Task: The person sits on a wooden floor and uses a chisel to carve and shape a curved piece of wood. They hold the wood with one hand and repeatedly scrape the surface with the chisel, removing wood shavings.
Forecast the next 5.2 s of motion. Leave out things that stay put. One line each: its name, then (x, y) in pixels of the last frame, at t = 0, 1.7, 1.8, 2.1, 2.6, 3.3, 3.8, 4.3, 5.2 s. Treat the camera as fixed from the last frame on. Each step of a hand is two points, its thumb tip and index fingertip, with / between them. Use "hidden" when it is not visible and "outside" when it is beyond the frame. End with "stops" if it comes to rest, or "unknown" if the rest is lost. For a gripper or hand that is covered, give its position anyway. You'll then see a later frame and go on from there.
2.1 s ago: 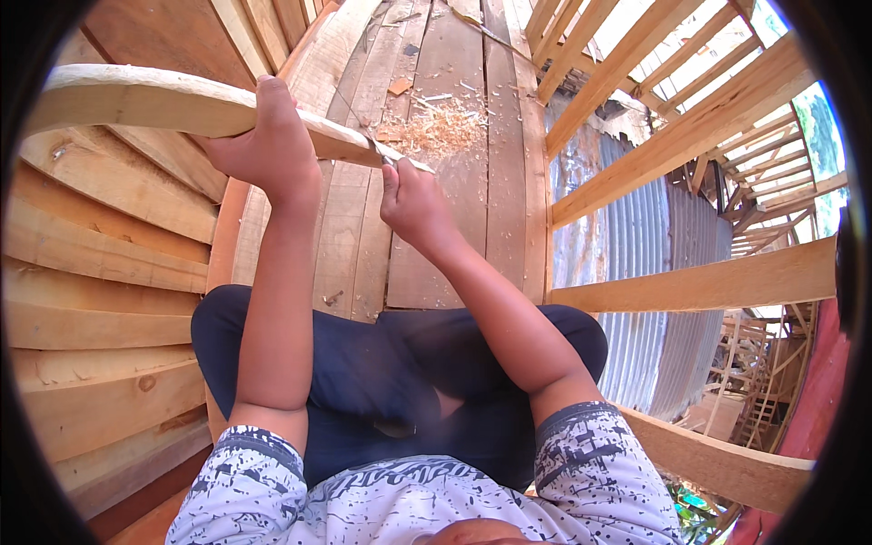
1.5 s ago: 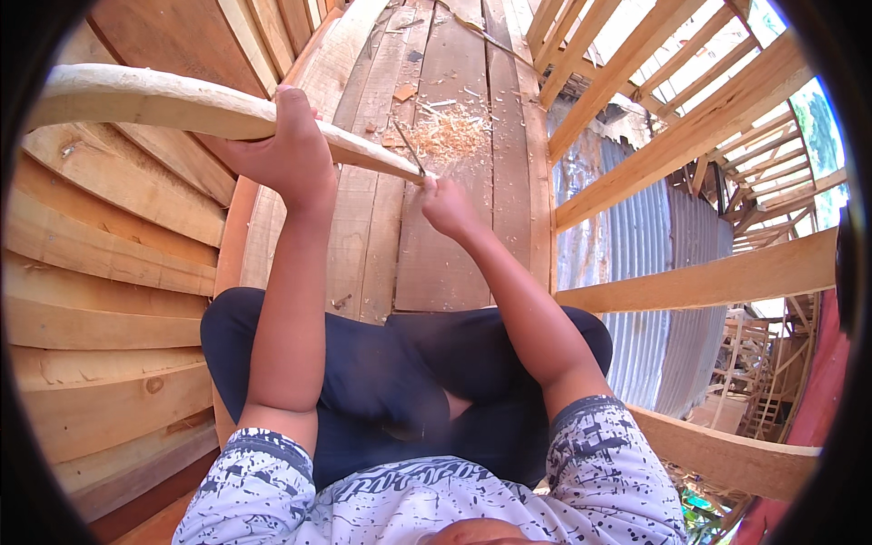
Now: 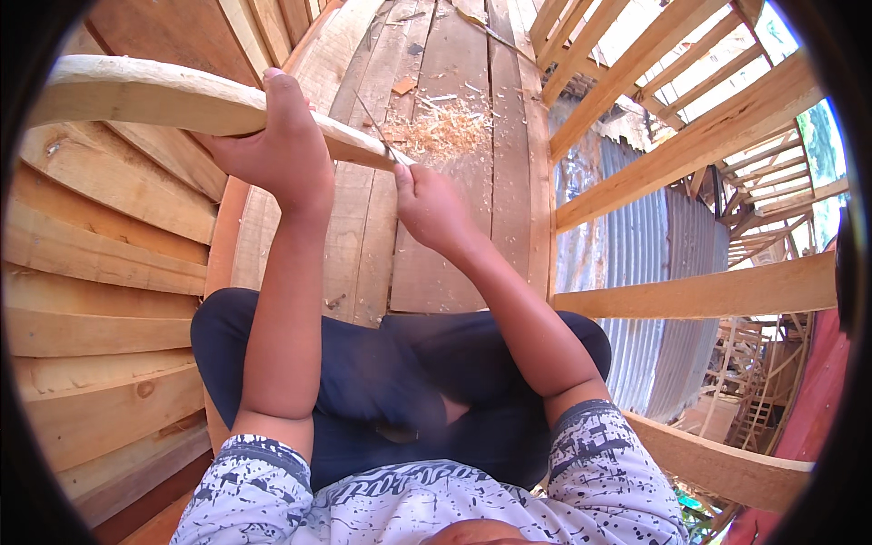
curved piece of wood: (234, 108) (243, 113) (239, 114) (242, 115) (247, 109) (248, 112) (256, 107) (260, 107) (279, 103)
thin metal carving blade: (381, 134) (432, 163) (422, 164) (433, 163) (424, 162) (468, 164) (476, 225) (476, 190) (457, 195)
left hand: (279, 70)/(239, 79) (278, 80)/(240, 88) (276, 80)/(239, 88) (280, 74)/(239, 87) (283, 73)/(234, 84) (288, 75)/(255, 89) (299, 65)/(254, 81) (304, 63)/(294, 91) (330, 54)/(329, 96)
right hand: (408, 166)/(410, 186) (430, 181)/(433, 202) (425, 179)/(430, 199) (437, 183)/(440, 201) (435, 181)/(434, 196) (475, 173)/(479, 180) (504, 222)/(506, 211) (498, 200)/(505, 190) (489, 206)/(492, 198)

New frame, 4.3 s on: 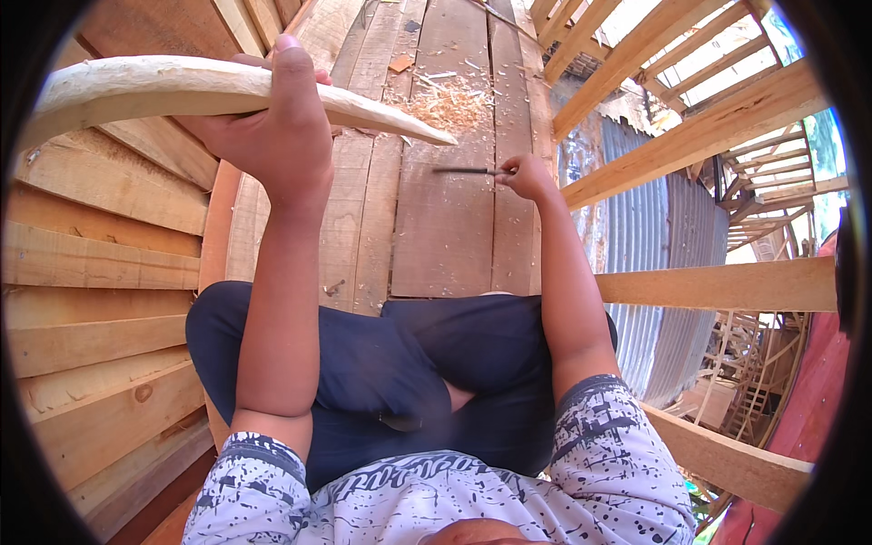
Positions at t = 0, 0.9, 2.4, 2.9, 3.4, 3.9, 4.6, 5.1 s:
curved piece of wood: (243, 89) (263, 83) (243, 127) (229, 113) (221, 84) (203, 83) (211, 104) (214, 113)
thin metal carving blade: (473, 170) (453, 176) (487, 131) (444, 133) (390, 145) (425, 167) (401, 156) (368, 130)
left hand: (291, 38)/(279, 70) (320, 26)/(320, 73) (297, 84)/(278, 53) (280, 109)/(276, 54) (273, 104)/(291, 4) (258, 51)/(273, 75) (195, 52)/(215, 95) (189, 65)/(216, 98)
right hand: (496, 181)/(503, 171) (487, 187)/(490, 178) (510, 156)/(517, 159) (450, 140)/(450, 155) (416, 171)/(428, 184) (429, 174)/(428, 191) (412, 166)/(412, 190) (391, 158)/(396, 183)

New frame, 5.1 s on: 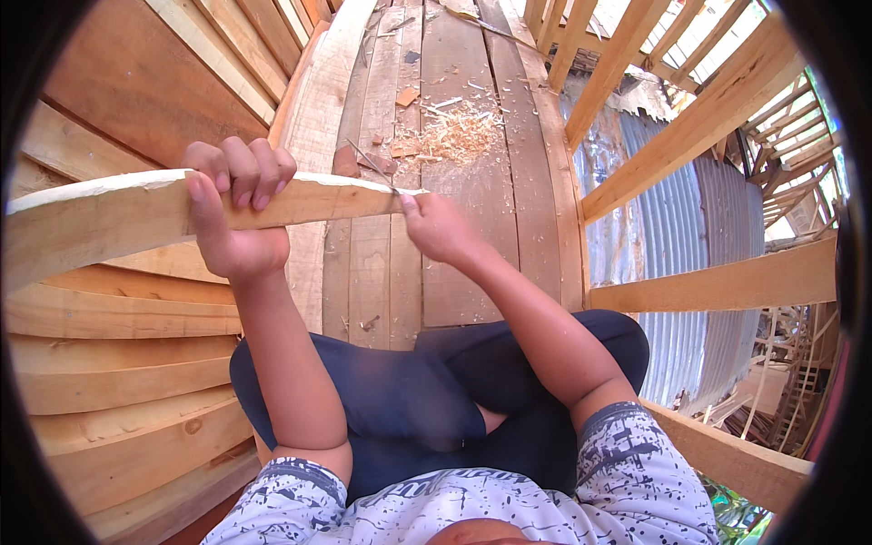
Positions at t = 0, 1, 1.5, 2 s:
thin metal carving blade: (380, 173) (368, 174) (409, 190) (423, 191)
right hand: (405, 198)/(415, 220) (404, 197)/(412, 217) (415, 202)/(426, 217) (431, 205)/(441, 220)

